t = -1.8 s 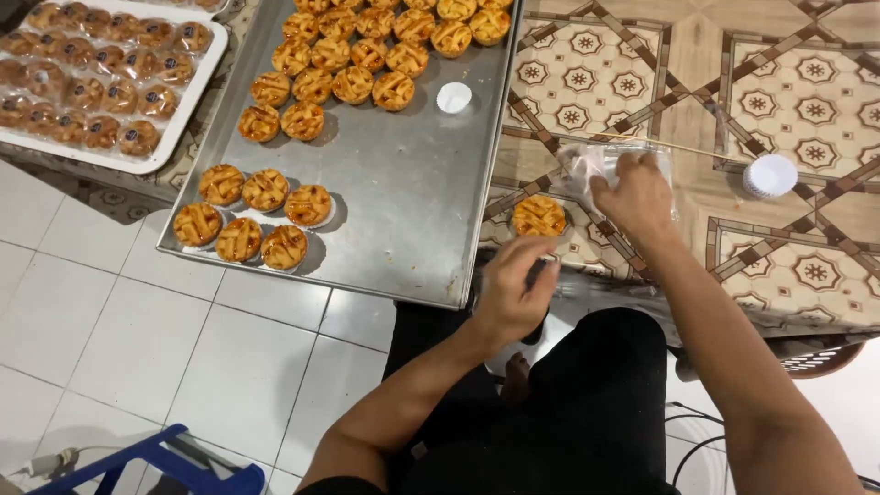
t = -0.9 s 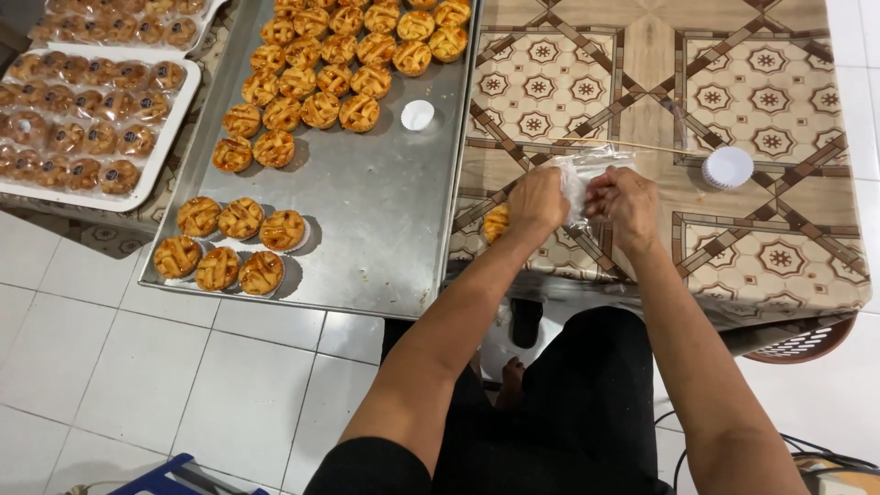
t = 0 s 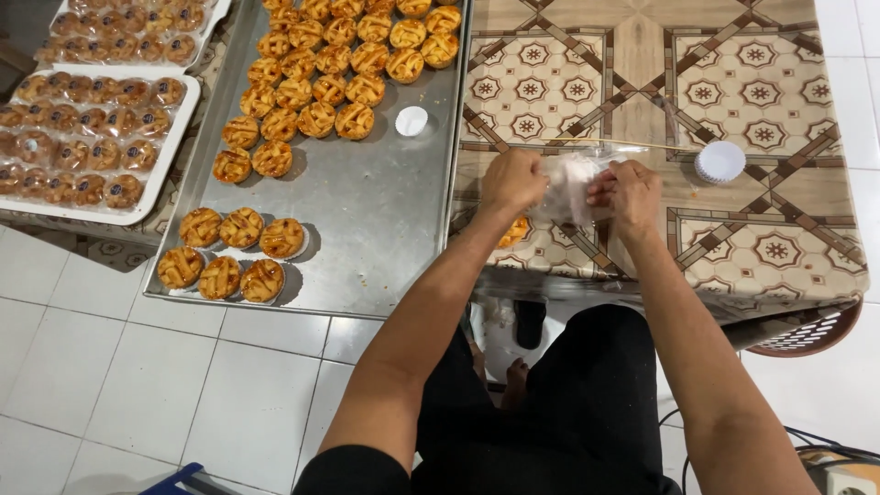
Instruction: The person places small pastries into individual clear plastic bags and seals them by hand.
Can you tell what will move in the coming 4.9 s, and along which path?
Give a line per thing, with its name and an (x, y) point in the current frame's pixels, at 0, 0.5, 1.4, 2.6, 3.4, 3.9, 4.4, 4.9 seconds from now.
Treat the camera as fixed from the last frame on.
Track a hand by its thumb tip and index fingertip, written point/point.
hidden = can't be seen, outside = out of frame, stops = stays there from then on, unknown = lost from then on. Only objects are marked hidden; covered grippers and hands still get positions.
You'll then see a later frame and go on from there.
clear plastic bag: (567, 182) (557, 162) (483, 226) (423, 298) (478, 304) (468, 287) (478, 320) (480, 330)
left hand: (536, 184)/(539, 189) (524, 182)/(508, 186) (454, 240)/(447, 248) (347, 302)/(445, 257) (426, 317)/(500, 332) (460, 310)/(464, 304) (448, 295)/(441, 326) (445, 271)/(440, 338)
right hand: (613, 160)/(603, 173) (584, 191)/(571, 160) (584, 210)/(572, 174) (466, 295)/(464, 285) (492, 307)/(491, 312) (505, 325)/(505, 332) (512, 347)/(519, 341) (483, 337)/(486, 329)

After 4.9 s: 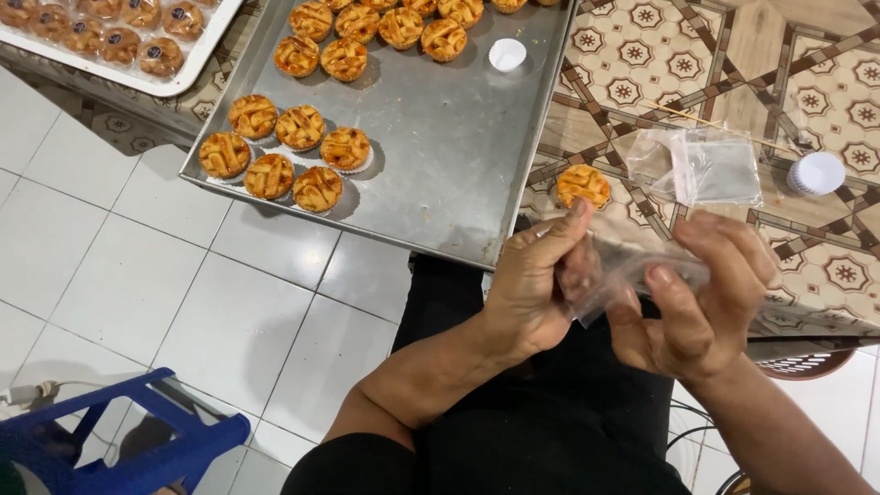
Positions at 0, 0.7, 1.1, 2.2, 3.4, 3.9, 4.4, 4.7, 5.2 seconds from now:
clear plastic bag: (626, 272) (613, 266) (601, 220) (674, 272) outside outside outside outside outside
left hand: (586, 205)/(570, 274) (569, 193)/(557, 263) (581, 241)/(506, 153) (667, 290)/(607, 287) (848, 320)/(813, 321) outside outside outside outside
right hand: (619, 282)/(659, 269) (625, 280)/(662, 280) (664, 216)/(649, 224) (704, 249)/(742, 184) unknown

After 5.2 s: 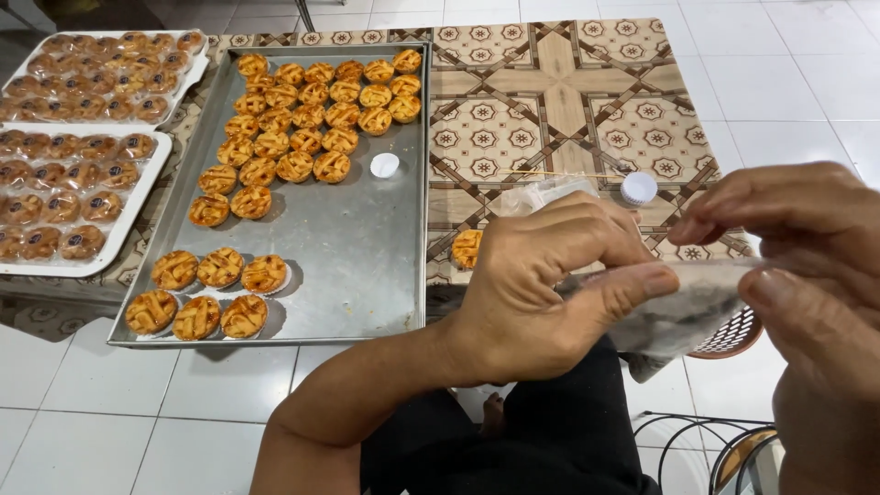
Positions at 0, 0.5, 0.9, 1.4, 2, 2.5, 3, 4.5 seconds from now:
clear plastic bag: (681, 302) (702, 301) (676, 272) (686, 290) (661, 297) (648, 306) (624, 274) (578, 269)
left hand: (673, 282)/(654, 282) (688, 306)/(666, 270) (660, 282)/(640, 296) (638, 285)/(641, 290) (640, 293)/(646, 277) (644, 333)/(608, 249) (582, 257)/(586, 277) (550, 257)/(534, 267)
right hand: (756, 280)/(736, 205) (728, 276)/(698, 257) (725, 283)/(710, 210) (728, 305)/(777, 213) (713, 286)/(672, 278) (699, 264)/(674, 252) (744, 312)/(670, 259) (608, 274)/(619, 247)

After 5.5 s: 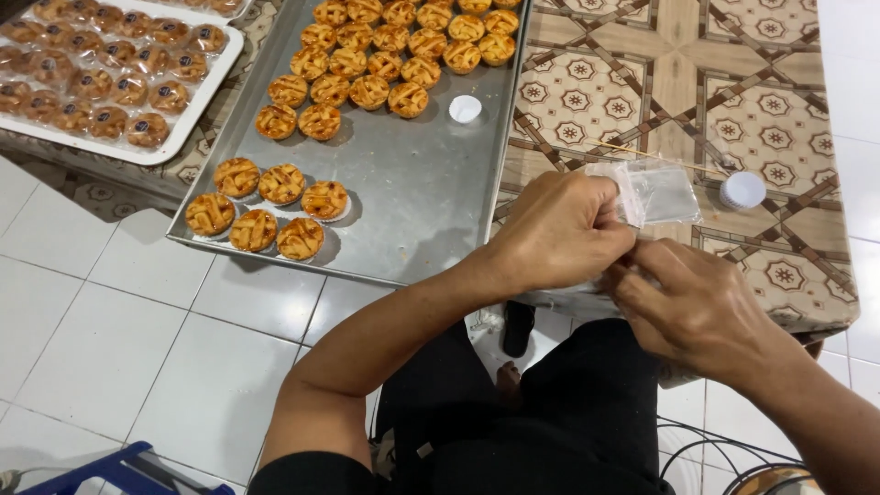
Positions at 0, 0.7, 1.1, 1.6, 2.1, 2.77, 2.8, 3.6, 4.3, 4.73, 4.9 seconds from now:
clear plastic bag: (619, 258) (512, 251) (496, 243) (499, 241) (435, 248) (319, 293) (317, 292) (315, 287) (335, 295) (407, 295) (437, 298)
lattice pastry in a white paper cup: (325, 201) (325, 201) (325, 201) (325, 201) (325, 201) (325, 201) (325, 201) (336, 206) (345, 208) (409, 227) (438, 238)
left hand: (614, 229)/(597, 239) (482, 213)/(466, 156) (439, 212)/(477, 173) (519, 246)/(466, 167) (422, 206)/(423, 195) (266, 268)/(284, 259) (263, 268)/(281, 259) (263, 264)/(285, 254) (290, 259)/(305, 253) (382, 238)/(397, 226) (424, 242)/(433, 231)
right hand: (631, 280)/(618, 274) (534, 300)/(525, 262) (516, 303)/(492, 260) (500, 280)/(483, 230) (438, 277)/(414, 242) (347, 190)/(336, 165) (344, 190)/(333, 165) (338, 223)/(337, 188) (352, 209)/(354, 185) (419, 227)/(407, 201) (447, 231)/(432, 202)

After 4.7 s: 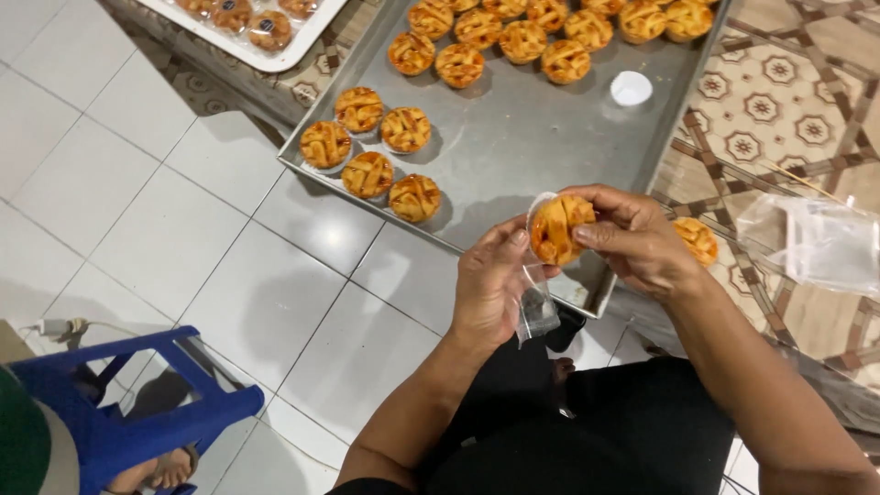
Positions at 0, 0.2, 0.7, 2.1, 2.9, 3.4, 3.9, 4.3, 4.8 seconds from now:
clear plastic bag: (531, 300) (562, 312) (632, 339) (800, 360) (823, 350) (823, 343) (813, 330) (840, 347) (808, 345)
lattice pastry in a white paper cup: (560, 228) (590, 250) (689, 271) (801, 420) (779, 388) (806, 401) (803, 418) (799, 423) (835, 423)
left hand: (524, 232)/(534, 217) (570, 248)/(573, 233) (658, 275)/(664, 257) (807, 311)/(801, 213) (821, 326)/(799, 207) (834, 342)/(831, 206) (786, 289)/(826, 201) (785, 324)/(856, 200) (762, 327)/(760, 212)
right hand: (570, 230)/(556, 192) (604, 244)/(588, 203) (704, 293)/(688, 252) (806, 483)/(820, 456) (769, 428)/(794, 446) (802, 454)/(829, 462) (811, 480)/(847, 483) (810, 478)/(844, 484) (845, 484)/outside

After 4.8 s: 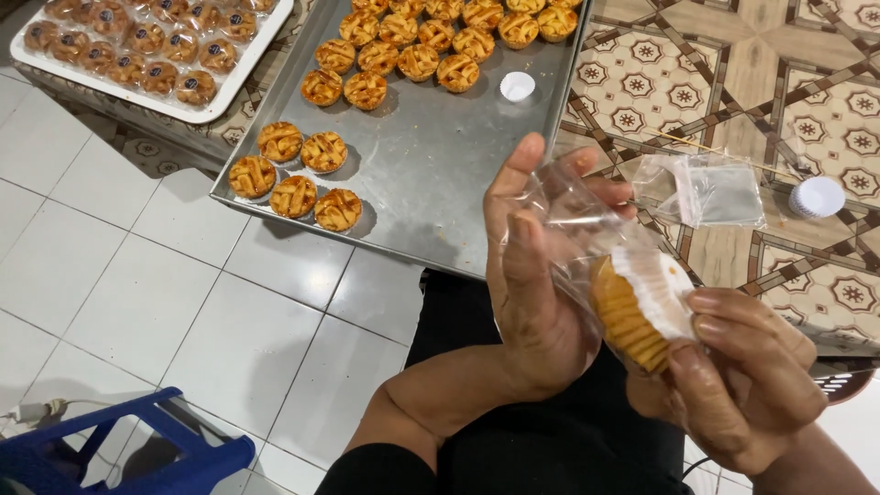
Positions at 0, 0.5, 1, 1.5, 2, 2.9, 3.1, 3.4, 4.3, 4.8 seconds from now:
clear plastic bag: (577, 237) (567, 241) (572, 235) (572, 242) (580, 226) (668, 258) (662, 262) (634, 313) (666, 379) (697, 367)
lattice pastry in a white paper cup: (641, 305) (637, 322) (629, 331) (627, 315) (626, 295) (715, 252) (696, 245) (672, 280) (688, 351) (709, 322)
left hand: (519, 222)/(538, 145) (467, 216)/(520, 139) (492, 225)/(555, 142) (509, 220)/(556, 145) (533, 225)/(536, 138) (664, 294)/(669, 212) (654, 275)/(682, 215) (665, 271)/(658, 259) (675, 324)/(659, 328) (676, 296)/(663, 310)
right hand: (665, 358)/(688, 354) (648, 370)/(682, 366) (647, 397)/(678, 377) (648, 373)/(660, 357) (636, 359)/(657, 343) (696, 289)/(739, 231) (691, 276)/(704, 213) (695, 288)/(669, 252) (696, 342)/(665, 311) (750, 333)/(728, 294)

